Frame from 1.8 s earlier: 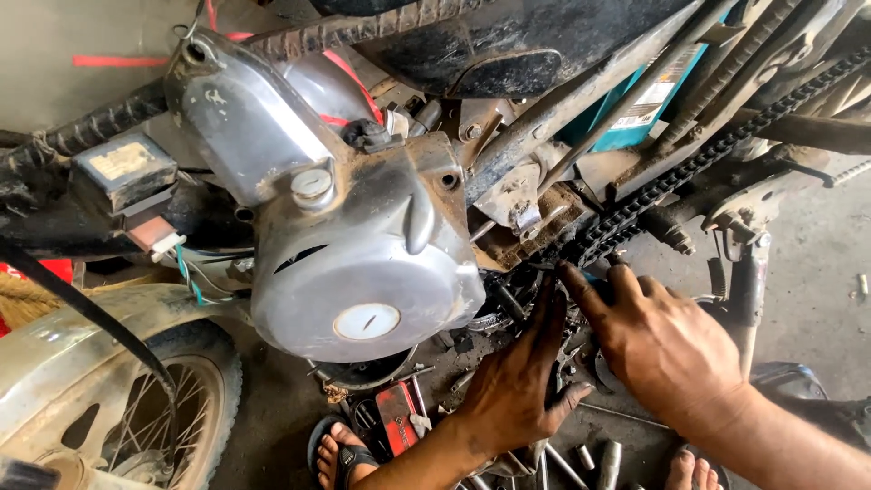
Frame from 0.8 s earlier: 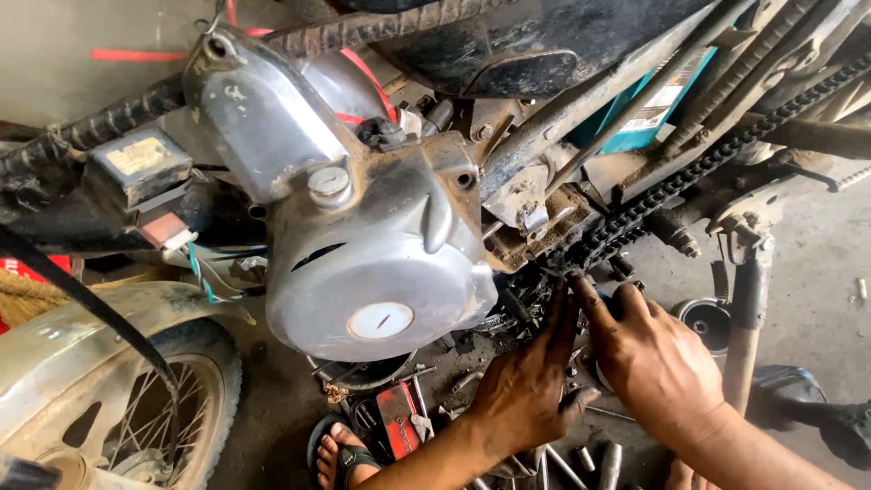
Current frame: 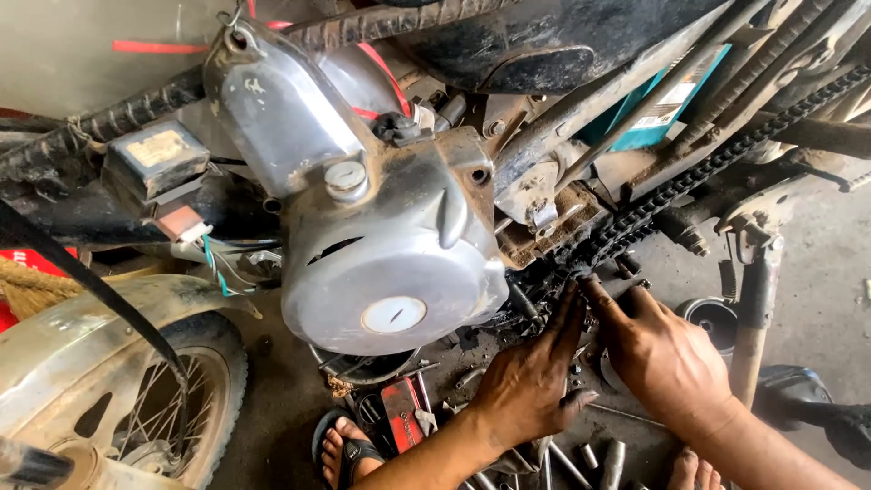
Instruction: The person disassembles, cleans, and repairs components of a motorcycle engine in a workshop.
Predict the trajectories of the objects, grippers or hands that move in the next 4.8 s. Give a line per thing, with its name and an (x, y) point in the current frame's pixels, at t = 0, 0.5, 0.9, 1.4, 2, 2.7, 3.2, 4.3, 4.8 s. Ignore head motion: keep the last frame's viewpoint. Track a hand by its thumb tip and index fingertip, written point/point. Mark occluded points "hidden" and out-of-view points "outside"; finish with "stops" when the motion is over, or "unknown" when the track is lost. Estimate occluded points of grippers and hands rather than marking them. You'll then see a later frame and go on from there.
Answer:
right hand: (611, 339)/(588, 272) (603, 328)/(586, 276) (605, 319)/(586, 277) (599, 318)/(580, 282) (603, 315)/(580, 282) (600, 317)/(578, 294) (589, 318)/(575, 308) (606, 317)/(580, 287) (601, 313)/(573, 274)

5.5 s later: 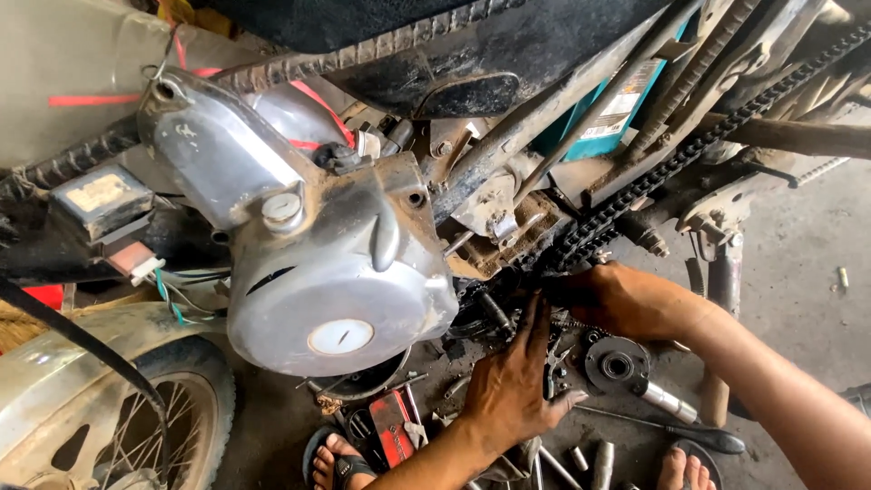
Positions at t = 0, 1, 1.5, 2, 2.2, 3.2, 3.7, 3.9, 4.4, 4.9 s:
blue utility knife: hidden (527, 308) (523, 306) (534, 328) (584, 333) (550, 408) (535, 422) (526, 418) (501, 409) (495, 405)
left hand: (581, 406)/(536, 296) (525, 375)/(524, 345) (523, 381)/(523, 356) (521, 354)/(513, 334) (521, 367)/(520, 346) (486, 375)/(482, 369) (447, 350)/(437, 333) (447, 348)/(439, 331) (447, 343)/(442, 332) (443, 345)/(441, 343)
right hand: (572, 311)/(548, 297) (532, 318)/(538, 305) (522, 320)/(538, 300) (535, 343)/(540, 298) (577, 354)/(575, 314) (539, 413)/(531, 363) (507, 359)/(496, 348) (504, 357)/(486, 334) (490, 361)/(468, 330) (486, 353)/(462, 321)

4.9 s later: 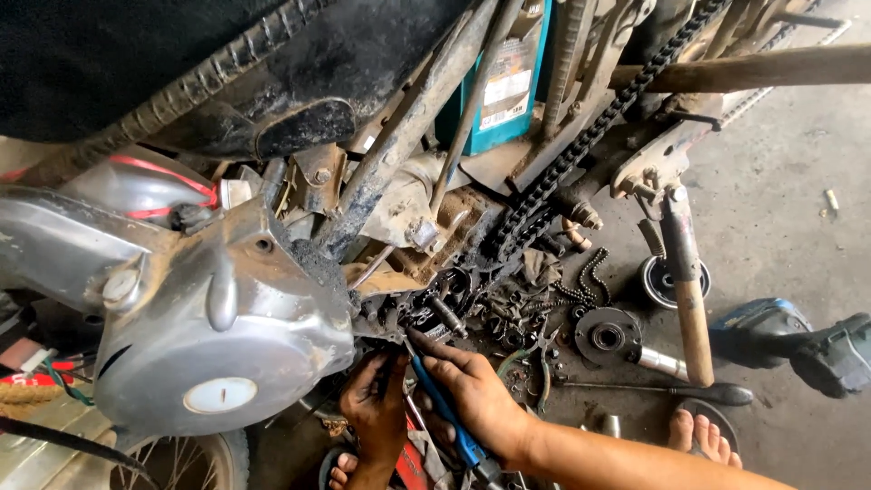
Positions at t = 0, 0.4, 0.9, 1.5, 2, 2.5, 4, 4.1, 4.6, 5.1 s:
blue utility knife: (446, 415) (445, 414) (442, 408) (461, 420) (557, 433) (537, 435) (527, 373) (534, 389) (508, 390) (487, 390)
left hand: (400, 359)/(400, 356) (399, 359)/(399, 356) (402, 359)/(398, 355) (423, 367)/(409, 328) (437, 394)/(442, 377) (477, 406)/(474, 396) (414, 345)/(435, 298) (414, 347)/(434, 306) (389, 364)/(410, 329) (450, 383)/(457, 385)
right hand: (429, 364)/(407, 334) (428, 358)/(406, 330) (432, 353)/(410, 321) (453, 372)/(427, 341) (508, 408)/(481, 384) (500, 395)/(485, 365) (442, 331)/(445, 321) (467, 338)/(475, 325) (439, 365)/(426, 332) (479, 413)/(468, 356)

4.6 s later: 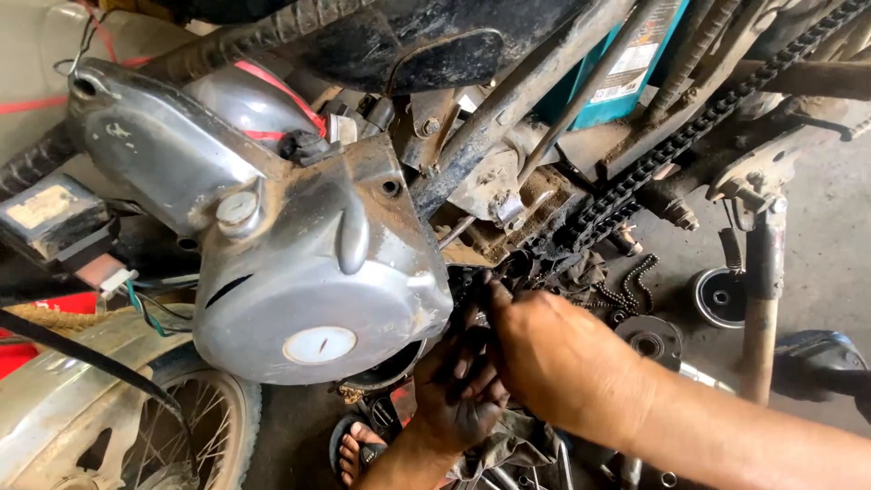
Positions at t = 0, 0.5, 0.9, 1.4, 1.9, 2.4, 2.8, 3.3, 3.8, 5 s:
blue utility knife: (574, 378) (544, 376) (520, 369) (501, 354) (510, 366) (518, 364) (517, 364) (513, 368) (521, 377) (529, 363)
left hand: (452, 335)/(477, 302) (503, 363)/(505, 366) (493, 366)/(488, 352) (482, 366)/(478, 355) (492, 373)/(488, 337) (505, 384)/(496, 336) (511, 384)/(495, 326) (515, 394)/(496, 328) (522, 397)/(505, 330) (533, 391)/(518, 318)
right hand: (515, 342)/(498, 307) (533, 397)/(527, 338) (523, 392)/(500, 329) (510, 372)/(486, 325) (512, 383)/(496, 332) (525, 377)/(505, 323) (524, 377)/(508, 320) (521, 389)/(503, 315) (528, 388)/(519, 320) (533, 375)/(533, 299)

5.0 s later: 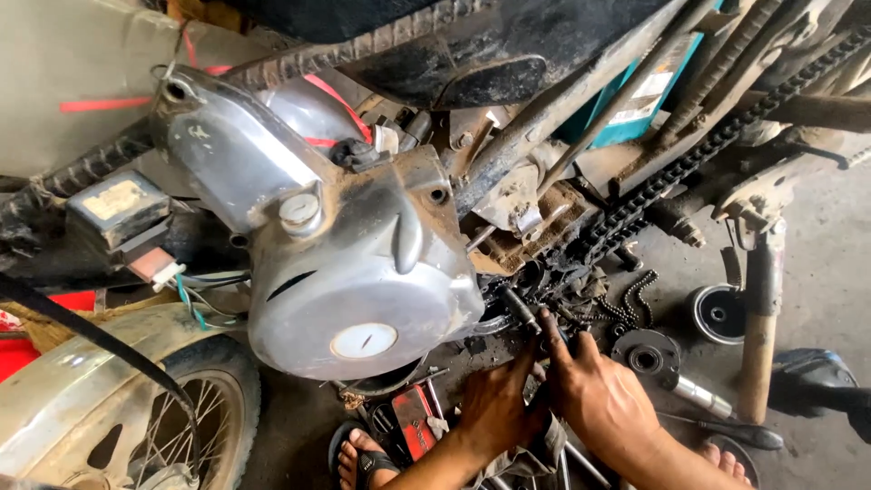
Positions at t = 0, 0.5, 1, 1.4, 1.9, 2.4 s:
blue utility knife: (544, 370) (552, 379) (592, 385) (599, 377) (603, 310) hidden
left hand: (546, 398)/(533, 326) (561, 389)/(548, 317) (553, 398)/(581, 359) (529, 371)/(550, 325) (524, 471)/(543, 432) (528, 447)/(525, 421)
right hand: (548, 382)/(548, 308) (575, 382)/(564, 312) (608, 415)/(593, 352) (615, 402)/(612, 354) (614, 318)/(603, 299) (600, 420)/(593, 415)

